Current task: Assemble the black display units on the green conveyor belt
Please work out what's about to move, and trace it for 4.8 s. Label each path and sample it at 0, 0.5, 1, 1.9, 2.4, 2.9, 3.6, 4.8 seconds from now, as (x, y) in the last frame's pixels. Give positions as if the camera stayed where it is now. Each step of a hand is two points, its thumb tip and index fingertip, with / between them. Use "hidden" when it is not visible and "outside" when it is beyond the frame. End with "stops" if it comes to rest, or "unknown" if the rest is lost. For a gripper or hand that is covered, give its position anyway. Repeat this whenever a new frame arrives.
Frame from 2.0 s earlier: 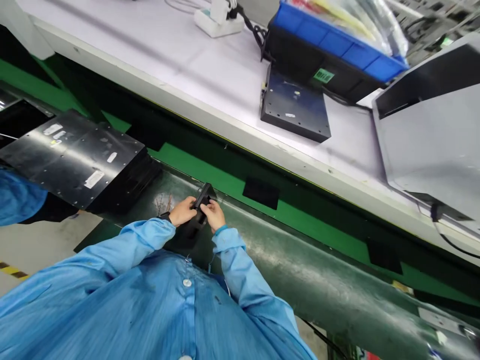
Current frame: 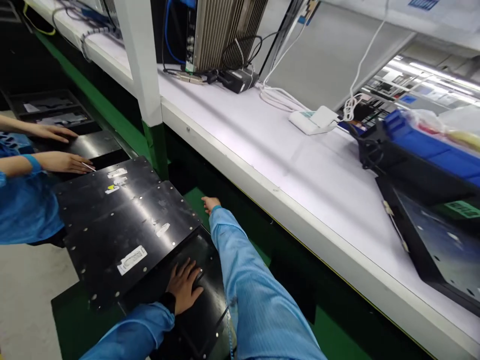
glossy black screen sheet: hidden hidden (230, 181) outside outside outside (252, 359) outside
left hand: (199, 285)/(200, 268) (195, 286)/(207, 270) (197, 283)/(200, 268) outside outside unknown
right hand: (201, 196)/(203, 200) (182, 183)/(195, 174) (228, 190)/(227, 186) outside outside outside outside (279, 344)/(286, 354)

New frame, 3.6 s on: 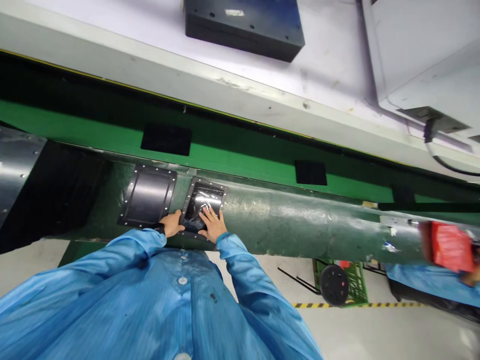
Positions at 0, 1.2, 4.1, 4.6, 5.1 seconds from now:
black metal cover plate: (149, 197) (149, 197) (212, 204) (267, 209) (267, 209)
black metal cover plate: (13, 172) (13, 172) (13, 172) (23, 181) (124, 197)
left hand: (183, 228)/(181, 219) (197, 184)/(191, 185) (192, 215)/(194, 212) outside (58, 203)/(59, 202)
right hand: (201, 232)/(200, 215) (220, 192)/(226, 194) (198, 221)/(204, 206) (178, 200)/(185, 190) (106, 217)/(117, 195)

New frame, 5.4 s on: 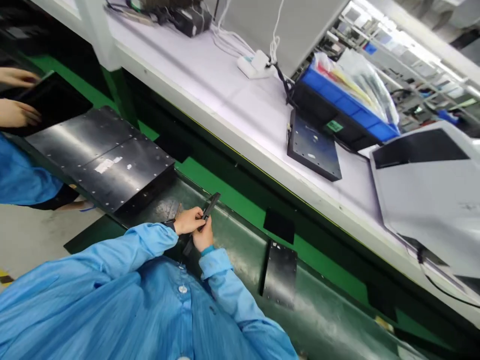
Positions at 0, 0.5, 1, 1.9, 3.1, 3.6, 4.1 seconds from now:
black metal cover plate: (200, 220) (201, 223) (183, 215) stops
black display frame: (205, 215) (205, 216) (208, 223) (215, 237) stops
glossy black screen sheet: hidden hidden hidden (191, 136) (217, 237) (217, 235) (213, 240)
left hand: (203, 222)/(203, 218) (199, 219)/(200, 212) (179, 215)/(181, 208) (181, 216)/(183, 209) (214, 234)/(211, 233) (205, 243)/(200, 237) (191, 253)/(192, 242)
right hand: (194, 226)/(203, 213) (208, 210)/(214, 206) unknown

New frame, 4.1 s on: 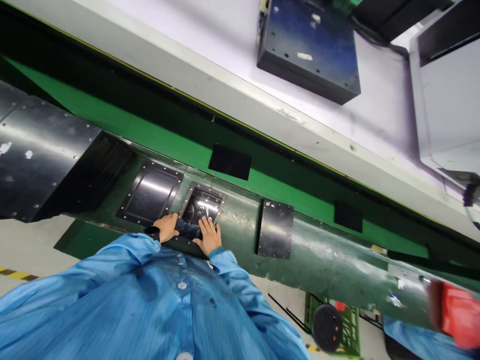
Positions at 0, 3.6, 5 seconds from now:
black metal cover plate: (151, 194) (198, 217) (279, 246)
left hand: (176, 233)/(176, 222) (180, 217)/(179, 214) (226, 229)/(228, 223)

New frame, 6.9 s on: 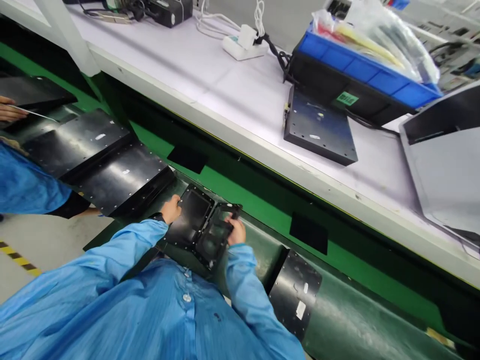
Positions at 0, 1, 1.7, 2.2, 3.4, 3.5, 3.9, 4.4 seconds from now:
black display frame: (216, 235) (236, 236) stops
glossy black screen sheet: hidden hidden (211, 255) (224, 243) (225, 243) (225, 243) (223, 245) (222, 247)
left hand: (181, 209)/(183, 201) (185, 217)/(186, 211) (205, 257)/(210, 252) (226, 238)/(224, 240) (205, 250)/(206, 240) (214, 236)/(211, 230) (226, 217)/(220, 216) (223, 222)/(216, 219)

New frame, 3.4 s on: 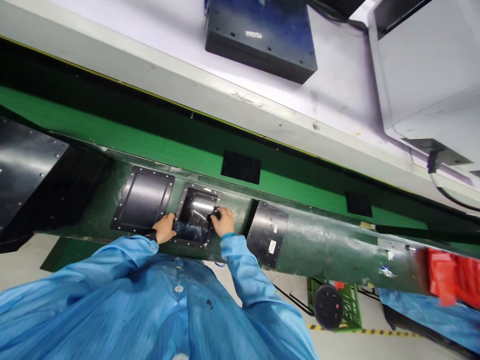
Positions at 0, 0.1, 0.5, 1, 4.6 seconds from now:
black metal cover plate: (143, 200) (143, 200) (143, 200) (143, 200) (263, 225)
left hand: (176, 229)/(175, 218) (182, 212)/(178, 207) (191, 188)/(184, 189) (188, 195)/(181, 194) (206, 228)/(209, 215)

